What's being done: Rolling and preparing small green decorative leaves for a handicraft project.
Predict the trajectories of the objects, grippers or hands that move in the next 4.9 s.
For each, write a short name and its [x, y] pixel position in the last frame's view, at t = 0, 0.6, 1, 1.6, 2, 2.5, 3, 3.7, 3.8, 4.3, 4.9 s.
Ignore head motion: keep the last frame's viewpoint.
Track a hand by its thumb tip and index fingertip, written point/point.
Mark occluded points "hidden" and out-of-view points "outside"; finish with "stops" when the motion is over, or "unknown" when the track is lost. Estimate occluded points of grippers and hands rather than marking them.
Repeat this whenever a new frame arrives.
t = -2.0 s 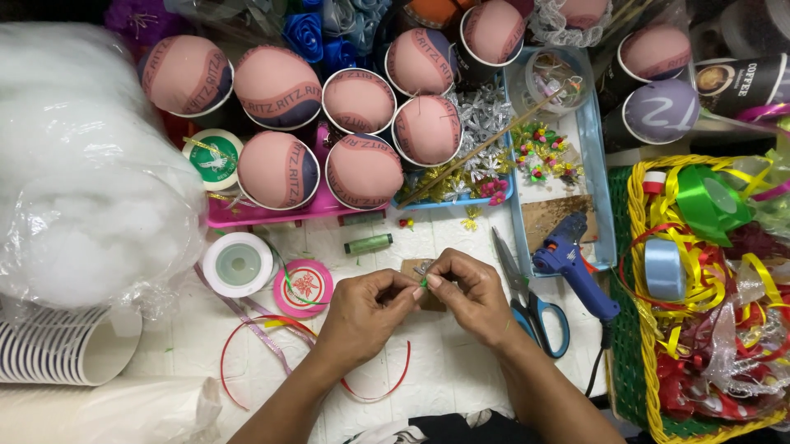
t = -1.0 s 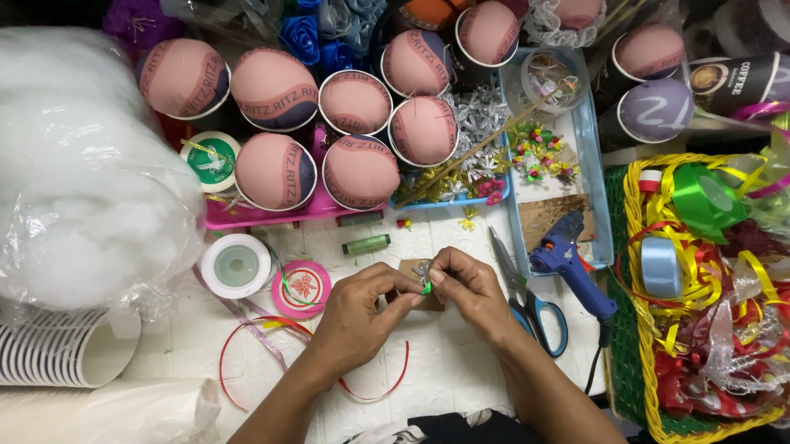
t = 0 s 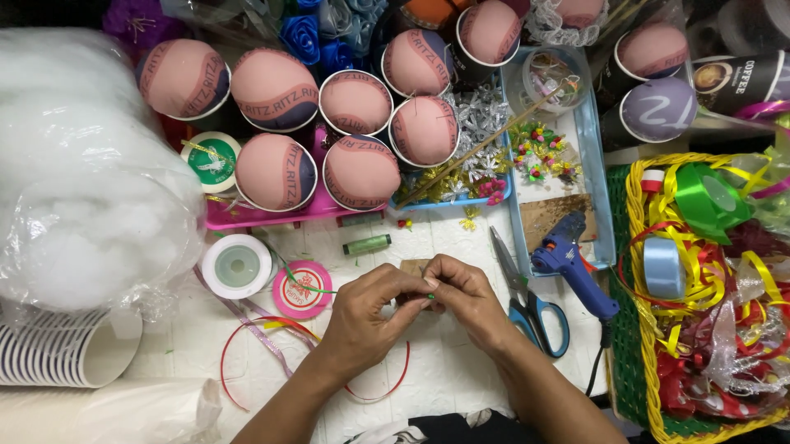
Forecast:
thin green ribbon with folded tip: [431, 296] [431, 298] [428, 299] [420, 292] [422, 294] [427, 294] [425, 291] [419, 286] [422, 285] [431, 280] [430, 279]
left hand: [426, 298]/[431, 287] [424, 293]/[430, 287] [422, 297]/[433, 289] [415, 290]/[417, 277] [418, 299]/[405, 271] [418, 295]/[416, 269] [423, 300]/[427, 282] [419, 294]/[423, 301] [420, 291]/[423, 305] [427, 295]/[431, 300] [425, 290]/[431, 294]
right hand: [427, 281]/[431, 292] [427, 284]/[432, 293] [430, 290]/[429, 297] [428, 285]/[422, 278] [431, 279]/[416, 282] [432, 278]/[439, 288] [431, 277]/[433, 285] [422, 283]/[423, 287] [425, 278]/[428, 286] [438, 264]/[442, 275] [437, 267]/[441, 280]

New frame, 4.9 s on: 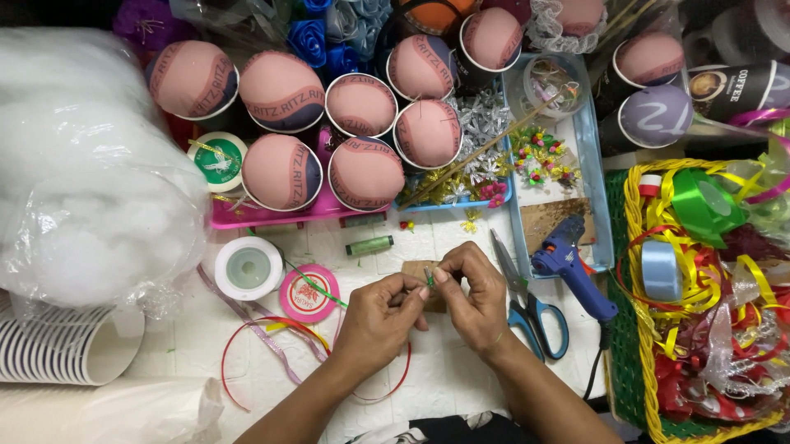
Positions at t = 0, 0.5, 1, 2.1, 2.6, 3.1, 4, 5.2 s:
thin green ribbon with folded tip: [430, 281] [421, 283] [419, 283] [412, 272] [416, 277] [420, 284] [431, 290] [426, 304]
left hand: [424, 291]/[430, 296] [419, 286]/[424, 297] [418, 283]/[429, 286] [413, 284]/[425, 273] [410, 288]/[419, 259] [414, 295]/[418, 250] [423, 300]/[424, 294] [417, 301]/[425, 295]
right hand: [437, 269]/[441, 282] [430, 283]/[431, 291] [430, 288]/[428, 287] [443, 307]/[423, 269] [427, 282]/[420, 274] [426, 279]/[425, 289] [434, 277]/[436, 287] [429, 295]/[429, 300]

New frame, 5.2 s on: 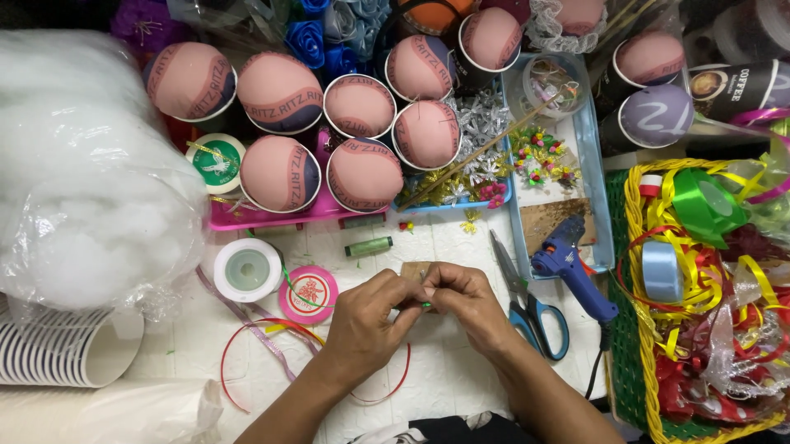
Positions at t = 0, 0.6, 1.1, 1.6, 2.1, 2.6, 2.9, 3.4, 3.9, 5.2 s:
thin green ribbon with folded tip: [426, 305] [428, 305] [426, 301] [419, 294] [411, 298] [443, 273] [444, 255] [435, 272] [450, 293] [445, 333]
white spool of green ribbon: [247, 270] [247, 270] [247, 270] [247, 270] [247, 270] [253, 277] [253, 284] [217, 296] stops
left hand: [417, 302]/[425, 295] [422, 301]/[421, 303] [429, 303]/[424, 301] [409, 297]/[408, 296] [415, 298]/[398, 286] [408, 296]/[405, 279] [365, 271]/[362, 258] [387, 300]/[366, 238] [440, 294]/[446, 291] [440, 341]/[445, 370]
right hand: [429, 295]/[429, 300] [430, 293]/[431, 300] [428, 293]/[427, 303] [434, 290]/[425, 283] [417, 293]/[420, 299] [468, 255]/[467, 266] [532, 231]/[528, 240] [502, 256]/[501, 263] [459, 278]/[461, 289] [458, 352]/[451, 345]

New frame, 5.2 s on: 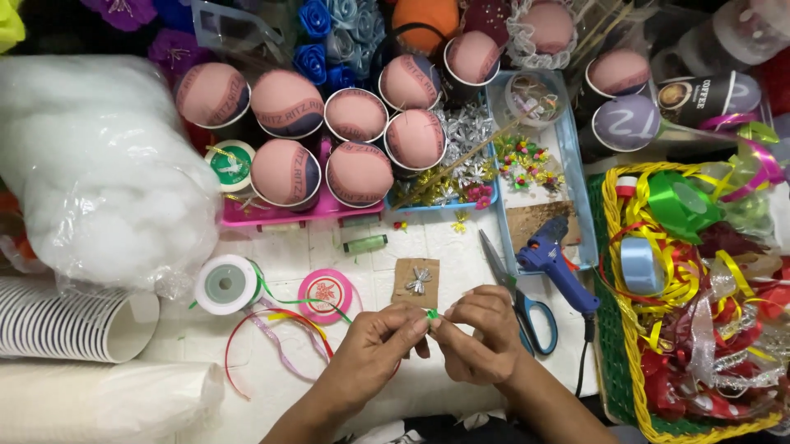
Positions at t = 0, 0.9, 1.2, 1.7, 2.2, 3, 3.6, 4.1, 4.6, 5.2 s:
thin green ribbon with folded tip: [431, 314] [417, 297] [415, 297] [418, 310] [423, 301] [417, 294] [404, 275] [403, 274] [403, 272] [385, 270]
left hand: [427, 322]/[432, 352] [418, 310]/[421, 312] [413, 304]/[419, 311] [417, 316]/[408, 323] [423, 319]/[415, 295] [411, 297]/[416, 296] [395, 281]/[399, 280] [397, 280]/[399, 278] [398, 279]/[400, 277] [379, 275]/[382, 271]
right hand: [441, 329]/[435, 324] [453, 330]/[423, 301] [440, 285]/[426, 274] [414, 312]/[421, 308] [433, 289]/[436, 296] [420, 286]/[425, 296] unknown

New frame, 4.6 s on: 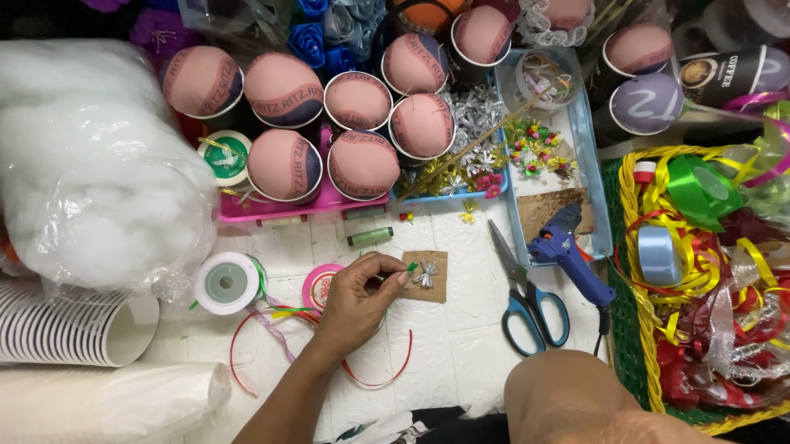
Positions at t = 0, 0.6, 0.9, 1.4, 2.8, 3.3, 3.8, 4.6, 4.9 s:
thin green ribbon with folded tip: [411, 268] [392, 266] [333, 236] [366, 266] [404, 217] [345, 175] [350, 152] [357, 161] [368, 163]
light green thread spool: [369, 237] [369, 237] [364, 242] [379, 249] hidden [397, 215] stops
left hand: [406, 276]/[408, 273] [386, 272]/[389, 267] [331, 247]/[337, 245] [363, 276]/[364, 274] [394, 221]/[390, 234] [330, 188]/[332, 199] [333, 166]/[333, 177] [340, 170]/[341, 185] [351, 174]/[354, 182]

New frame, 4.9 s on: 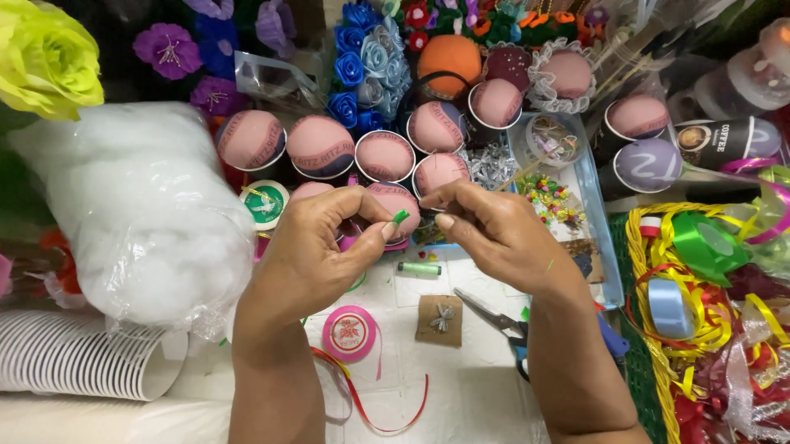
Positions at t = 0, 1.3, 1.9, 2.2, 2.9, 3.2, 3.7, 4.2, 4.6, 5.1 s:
thin green ribbon with folded tip: [400, 217] [399, 215] [389, 210] [441, 248] [344, 197] [451, 231] [461, 243] [418, 194] [446, 262] [379, 326]
left hand: [385, 226]/[387, 234] [388, 222]/[391, 226] [384, 218]/[381, 224] [431, 251]/[433, 257] [338, 209]/[340, 209] [448, 237]/[444, 242] [455, 246]/[450, 254] [413, 204]/[419, 205] [437, 263]/[442, 266] [422, 243]/[422, 251]
right hand: [441, 217]/[426, 207] [448, 223]/[442, 230] [464, 225]/[449, 214] [447, 232]/[437, 223] [474, 218]/[479, 228] [465, 223]/[464, 232] [478, 234]/[488, 242] [446, 226]/[448, 232] [445, 238]/[437, 255] [434, 253]/[435, 267]

